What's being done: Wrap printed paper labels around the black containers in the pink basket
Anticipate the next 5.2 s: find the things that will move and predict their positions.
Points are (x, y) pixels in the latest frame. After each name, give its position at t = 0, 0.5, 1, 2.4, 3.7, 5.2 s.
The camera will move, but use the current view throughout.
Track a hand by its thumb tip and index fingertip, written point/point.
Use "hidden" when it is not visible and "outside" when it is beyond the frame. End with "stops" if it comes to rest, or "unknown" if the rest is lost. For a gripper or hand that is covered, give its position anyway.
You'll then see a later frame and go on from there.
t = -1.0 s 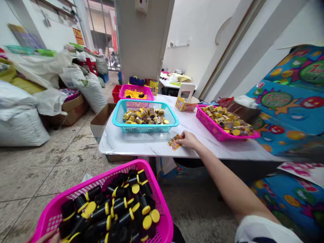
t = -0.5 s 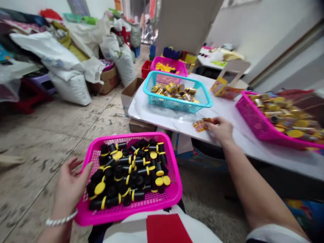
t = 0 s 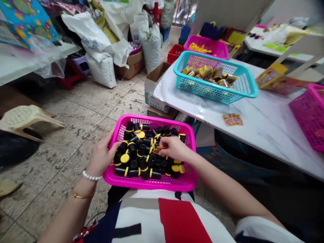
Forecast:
small stack of printed labels: (159, 148) (160, 152) (163, 154) (146, 164) stops
printed paper label: hidden hidden hidden (148, 147) (129, 143) (132, 144)
black container with yellow lid: hidden hidden hidden hidden (139, 131) (142, 141)
left hand: (119, 141)/(116, 129) (117, 142)/(113, 131) (120, 144)/(115, 130) (136, 152)/(141, 154) (126, 145)/(125, 146) (131, 144)/(133, 143)
right hand: (161, 151)/(162, 149) (164, 155)/(165, 153) (167, 150)/(168, 152) (153, 144)/(151, 148) (139, 132)/(139, 129) (143, 145)/(145, 138)

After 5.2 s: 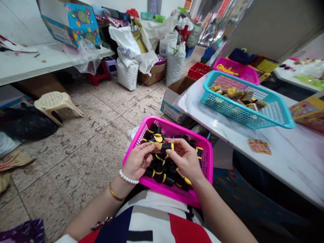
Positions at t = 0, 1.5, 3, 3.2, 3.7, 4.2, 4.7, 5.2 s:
printed paper label: (156, 146) (162, 152) (163, 155) (169, 159) (168, 157) (173, 159) hidden hidden
black container with yellow lid: (167, 146) (164, 153) (164, 155) (170, 159) (168, 158) (174, 160) hidden hidden
left hand: (156, 146)/(156, 146) (171, 156)/(169, 149) (169, 158)/(170, 155) (170, 152)/(168, 150) (168, 148)/(165, 158) (170, 148)/(171, 155) (171, 167)/(171, 166) (173, 166)/(171, 163)
right hand: (168, 150)/(170, 144) (175, 161)/(172, 151) (167, 163)/(170, 158) (171, 164)/(169, 151) (173, 159)/(173, 156) (169, 165)/(168, 153) (211, 120)/(207, 123) (186, 164)/(186, 165)

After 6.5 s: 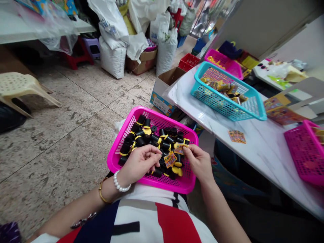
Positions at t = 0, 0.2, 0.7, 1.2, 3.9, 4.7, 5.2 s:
printed paper label: (180, 148) (174, 149) (161, 148) (140, 140) (148, 143) (156, 146) (152, 146)
left hand: (162, 154)/(162, 155) (164, 150)/(165, 154) (161, 153)/(160, 149) (138, 137)/(135, 140) (157, 149)/(155, 142) (162, 147)/(160, 145) (160, 145)/(156, 144)
right hand: (184, 147)/(182, 151) (178, 147)/(179, 156) (163, 152)/(163, 159) (158, 138)/(154, 134) (162, 155)/(159, 144) (162, 156)/(165, 149) (158, 148)/(156, 145)

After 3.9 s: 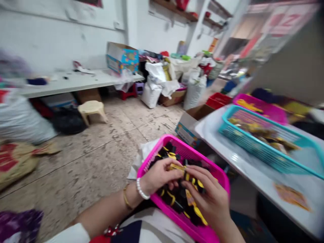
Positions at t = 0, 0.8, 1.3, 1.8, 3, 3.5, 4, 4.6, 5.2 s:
printed paper label: (177, 168) (184, 173) (179, 173) (183, 173) (291, 16) (291, 93) hidden hidden hidden
black container with yellow lid: (181, 173) (185, 175) (180, 174) (184, 174) (291, 16) (291, 93) hidden hidden hidden
left hand: (185, 174)/(183, 169) (190, 176)/(187, 174) (187, 173)/(182, 172) (181, 164)/(182, 173) unknown
right hand: (189, 184)/(187, 172) (188, 185)/(192, 180) (184, 177)/(183, 174) (186, 177)/(182, 162) (289, 15)/(294, 15) (293, 92)/(293, 95) unknown

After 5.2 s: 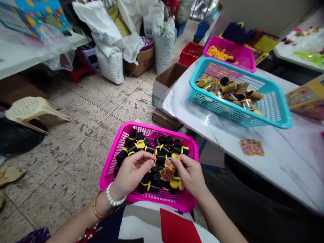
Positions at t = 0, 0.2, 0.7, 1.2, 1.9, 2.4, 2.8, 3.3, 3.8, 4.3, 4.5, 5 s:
printed paper label: (171, 162) (164, 151) (153, 152) (140, 152) (131, 146) (144, 146) (145, 147) (143, 152) (145, 154) (150, 159) (152, 160) (208, 105)
black container with yellow lid: hidden hidden hidden hidden (146, 140) (154, 147) (154, 149) (146, 153) (147, 154) (151, 159) (153, 161) (208, 105)
left hand: (154, 161)/(155, 161) (149, 157)/(151, 157) (147, 156)/(149, 154) (138, 152)/(139, 151) (131, 144)/(131, 145) (142, 143)/(141, 144) (138, 143)/(139, 144) (150, 151)/(150, 148) (151, 153)/(151, 149) (150, 150)/(149, 157) (151, 151)/(151, 158) (153, 157)/(154, 157)
right hand: (174, 158)/(173, 165) (169, 148)/(166, 156) (152, 155)/(151, 159) (143, 142)/(144, 144) (146, 144)/(148, 137) (153, 152)/(152, 141) (154, 151)/(152, 145) (153, 158)/(148, 144) (152, 158)/(151, 147) (153, 161)/(153, 156) (155, 159)/(157, 158) (208, 111)/(210, 100)

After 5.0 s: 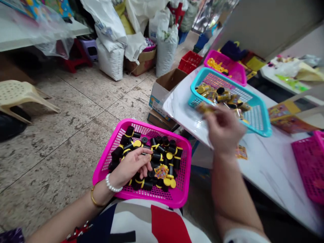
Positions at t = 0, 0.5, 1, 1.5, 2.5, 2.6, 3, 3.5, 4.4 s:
printed paper label: hidden hidden hidden (166, 156) (134, 154) (129, 146) (122, 149) (140, 149) (144, 151)
black container with yellow lid: hidden hidden hidden hidden hidden hidden (130, 135) (154, 151) (154, 155)
left hand: (151, 154)/(152, 155) (152, 156)/(152, 157) (161, 164)/(158, 161) (154, 157)/(154, 160) (128, 151)/(129, 155) (124, 149)/(124, 152) (116, 147)/(116, 151) (137, 147)/(135, 148) (144, 145)/(142, 152)
right hand: (207, 114)/(209, 105) (163, 165)/(167, 168) (166, 165)/(162, 167) (171, 151)/(170, 157) (138, 147)/(136, 148) (133, 142)/(130, 137) (126, 141)/(126, 132) (149, 155)/(147, 145) (152, 158)/(153, 150)

